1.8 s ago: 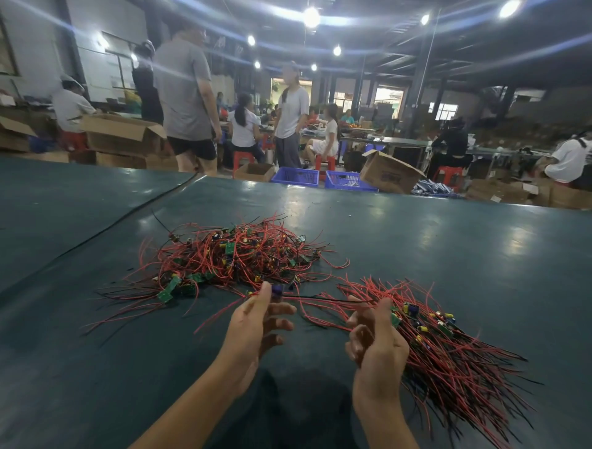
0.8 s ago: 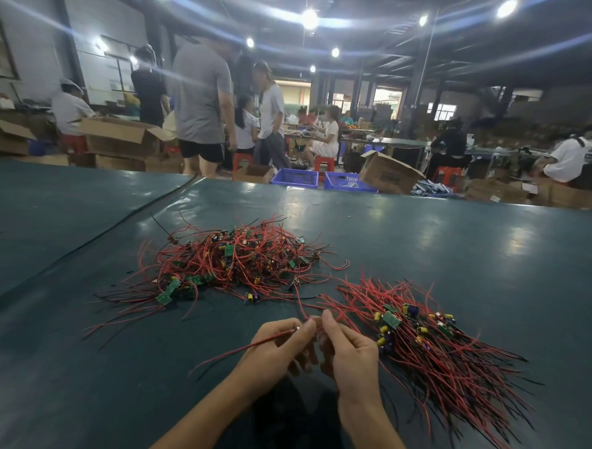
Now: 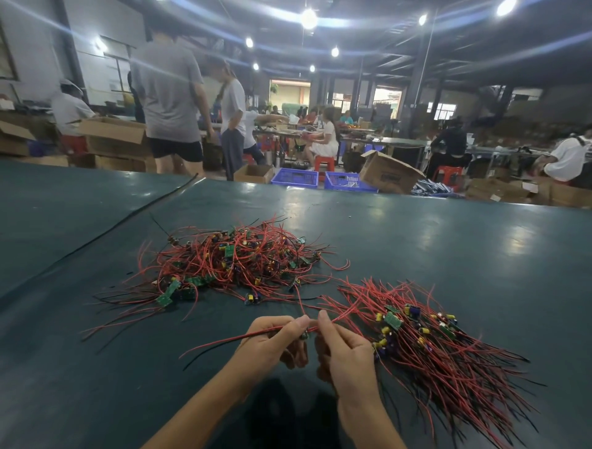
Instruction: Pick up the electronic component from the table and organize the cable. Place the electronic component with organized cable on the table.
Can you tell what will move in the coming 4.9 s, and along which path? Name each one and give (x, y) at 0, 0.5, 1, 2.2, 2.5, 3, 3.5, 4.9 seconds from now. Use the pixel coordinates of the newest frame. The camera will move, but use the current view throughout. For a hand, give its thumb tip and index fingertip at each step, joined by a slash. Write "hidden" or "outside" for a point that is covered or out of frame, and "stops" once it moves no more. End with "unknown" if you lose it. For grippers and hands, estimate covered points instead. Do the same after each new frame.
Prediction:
small circuit board with red and black wires: (164, 300) (164, 300) (164, 300) (216, 288) (299, 337) (309, 328) (303, 316) (294, 332)
left hand: (311, 316)/(315, 346) (303, 320)/(288, 350) (317, 322)/(311, 352) (229, 291)/(226, 274) (294, 351)/(312, 339) (298, 342)/(301, 330) (299, 306)/(312, 318) (309, 313)/(295, 350)
right hand: (316, 313)/(302, 327) (372, 306)/(354, 310) (314, 312)/(296, 326) (355, 316)/(361, 308) (327, 309)/(321, 318) (330, 310)/(314, 317) (332, 311)/(311, 314) (355, 305)/(340, 308)

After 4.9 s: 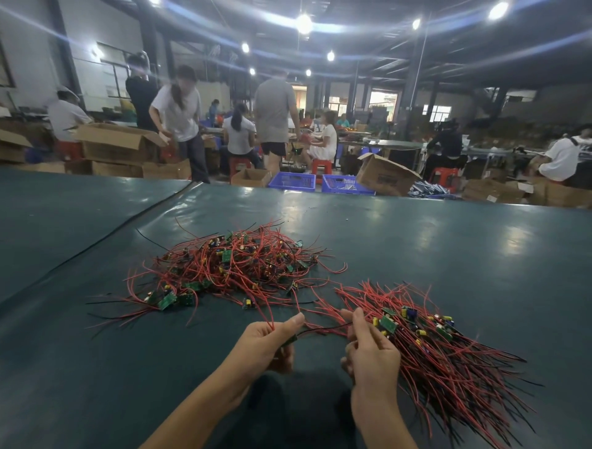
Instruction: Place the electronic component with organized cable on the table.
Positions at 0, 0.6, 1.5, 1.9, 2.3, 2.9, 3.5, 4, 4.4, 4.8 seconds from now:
small circuit board with red and black wires: (290, 337) (286, 333) (296, 336) (305, 333) (296, 326) (302, 335) (287, 326) (301, 344) (340, 328) (368, 320)
left hand: (306, 318)/(292, 355) (301, 316)/(288, 346) (294, 306)/(297, 357) (330, 334)/(323, 353) (299, 306)/(308, 344) (306, 313)/(323, 341) (292, 306)/(300, 345) (302, 312)/(311, 365) (279, 300)/(300, 337) (272, 297)/(288, 338)
right hand: (351, 308)/(337, 312) (360, 308)/(346, 310) (303, 323)/(293, 348) (314, 319)/(302, 339) (362, 308)/(353, 314) (308, 316)/(293, 331) (362, 304)/(344, 317) (314, 320)/(311, 366) (360, 306)/(349, 351) (382, 298)/(367, 309)

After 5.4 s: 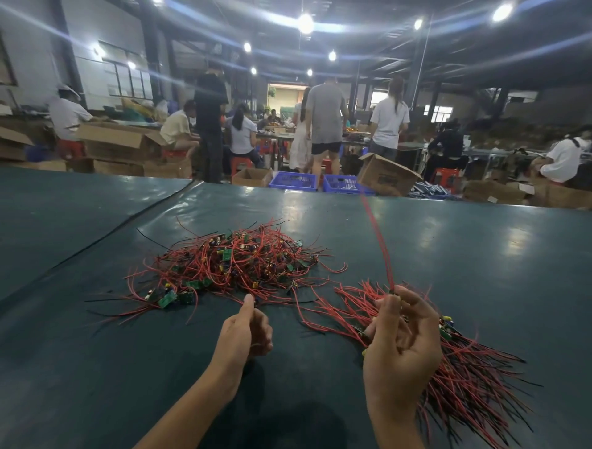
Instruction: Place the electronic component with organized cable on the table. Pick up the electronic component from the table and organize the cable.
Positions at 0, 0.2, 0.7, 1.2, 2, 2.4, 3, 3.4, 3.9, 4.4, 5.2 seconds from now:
small circuit board with red and black wires: (393, 298) (375, 301) hidden hidden hidden hidden hidden hidden hidden hidden hidden
small circuit board with red and black wires: hidden hidden hidden hidden (313, 349) (319, 358) (330, 359) (317, 375) (306, 332) (301, 330) (297, 328)
left hand: (253, 293)/(266, 331) (253, 294)/(267, 331) (221, 305)/(214, 288) (200, 304)/(183, 284) (297, 333)/(307, 327) (277, 313)/(285, 295) (233, 303)/(191, 270) (301, 343)/(284, 356) (309, 327)/(318, 345) (314, 333)/(312, 328) (314, 328)/(302, 331)
right hand: (392, 294)/(397, 290) (364, 299)/(368, 287) (325, 328)/(324, 312) (354, 330)/(353, 321) (296, 345)/(300, 323) (304, 354)/(306, 318) (313, 347)/(316, 325) (315, 335)/(314, 330) (328, 315)/(327, 309) (316, 321)/(305, 330) (326, 310)/(313, 326)

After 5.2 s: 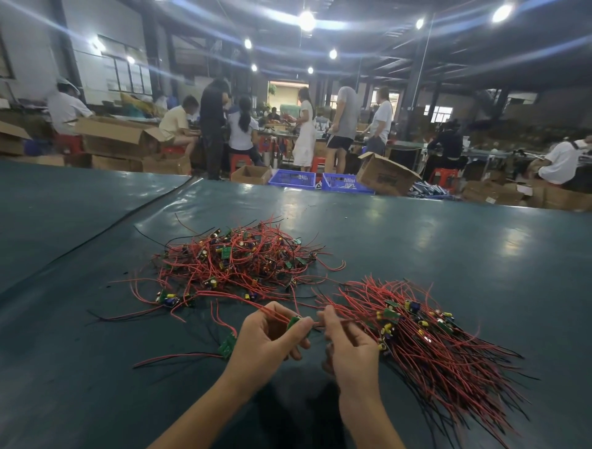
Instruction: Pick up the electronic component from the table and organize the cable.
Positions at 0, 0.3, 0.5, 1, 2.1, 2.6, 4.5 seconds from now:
small circuit board with red and black wires: (295, 323) (295, 324) (280, 309) (280, 305) (295, 331) (291, 330) (300, 329)
left hand: (312, 324)/(300, 327) (310, 322)/(298, 326) (290, 304)/(281, 311) (284, 300)/(286, 307) (316, 319)/(332, 346) (311, 316)/(322, 361) (305, 333)/(295, 325)
right hand: (325, 306)/(311, 321) (335, 303)/(316, 316) (369, 300)/(348, 309) (412, 303)/(347, 299) (314, 313)/(300, 332) (384, 297)/(365, 303) (303, 319)/(300, 322)

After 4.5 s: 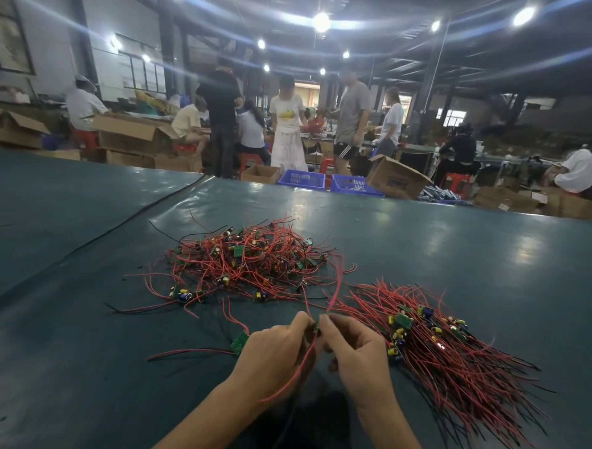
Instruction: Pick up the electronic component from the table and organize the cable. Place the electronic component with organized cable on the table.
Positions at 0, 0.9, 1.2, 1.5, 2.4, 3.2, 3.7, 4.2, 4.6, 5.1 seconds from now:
small circuit board with red and black wires: (313, 331) (402, 326) hidden hidden hidden hidden hidden hidden hidden hidden
small circuit board with red and black wires: (240, 343) hidden hidden hidden (303, 352) (321, 337) (329, 329) (320, 326) (314, 319) (316, 319)
left hand: (317, 334)/(307, 326) (269, 325)/(266, 309) (262, 330)/(267, 311) (281, 327)/(298, 316) (293, 316)/(298, 293) (276, 299)/(273, 281) (300, 306)/(256, 279) (329, 329)/(328, 338) (318, 320)/(317, 333) (324, 324)/(324, 330)
right hand: (317, 320)/(313, 323) (391, 322)/(400, 310) (349, 324)/(349, 313) (306, 336)/(302, 335) (306, 329)/(306, 329) (326, 321)/(330, 315) (335, 315)/(347, 303) (334, 316)/(344, 307) (373, 315)/(380, 312) (326, 309)/(320, 316)

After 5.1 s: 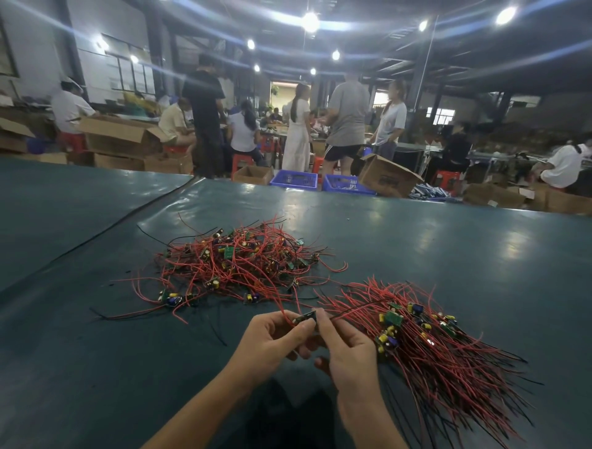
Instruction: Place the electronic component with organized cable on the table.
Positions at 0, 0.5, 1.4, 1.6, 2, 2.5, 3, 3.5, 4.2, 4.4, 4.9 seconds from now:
small circuit board with red and black wires: (305, 319) (302, 321) (308, 336) (310, 325) (297, 330) (293, 325) (289, 326) (285, 322) (295, 328) (294, 325) (288, 339)
left hand: (313, 324)/(314, 330) (309, 324)/(305, 334) (309, 317)/(321, 339) (304, 316)/(315, 342) (317, 322)/(318, 358) (305, 309)/(297, 363) (308, 311)/(307, 355) (305, 306)/(292, 363) (306, 310)/(307, 356) (315, 314)/(315, 354) (293, 337)/(287, 345)
right hand: (316, 309)/(309, 316) (376, 301)/(364, 306) (309, 315)/(292, 331) (324, 309)/(305, 325) (316, 314)/(302, 330) (350, 305)/(341, 313) (309, 312)/(294, 326) (373, 297)/(354, 305) (307, 318)/(301, 344) (312, 316)/(300, 329) (292, 323)/(300, 329)

